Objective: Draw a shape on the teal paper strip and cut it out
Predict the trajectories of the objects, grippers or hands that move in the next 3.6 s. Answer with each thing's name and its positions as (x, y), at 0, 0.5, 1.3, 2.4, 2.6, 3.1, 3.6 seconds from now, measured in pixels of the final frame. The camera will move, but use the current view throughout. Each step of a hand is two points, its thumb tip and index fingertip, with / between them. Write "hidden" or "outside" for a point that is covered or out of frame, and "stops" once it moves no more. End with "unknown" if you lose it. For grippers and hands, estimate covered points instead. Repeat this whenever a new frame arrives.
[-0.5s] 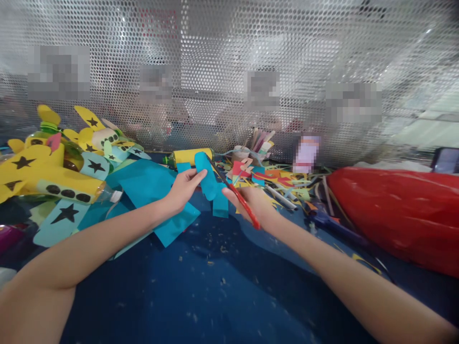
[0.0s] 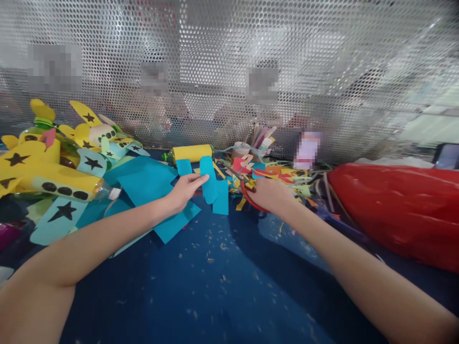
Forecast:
rounded teal paper cutout: (209, 180) (216, 181) (218, 185) (220, 187) (220, 186) (221, 184) (222, 183)
red and yellow scissors: (247, 189) (264, 196) stops
left hand: (212, 174)/(214, 180) (215, 186)/(215, 189) (219, 192)/(216, 191) (218, 197)/(215, 196) (218, 198)/(215, 195) stops
right hand: (240, 187)/(253, 194) (220, 196)/(218, 193) (220, 190)/(224, 191) (220, 191)/(228, 194) (220, 191)/(227, 194) (216, 197)/(226, 201) (218, 194)/(227, 200)

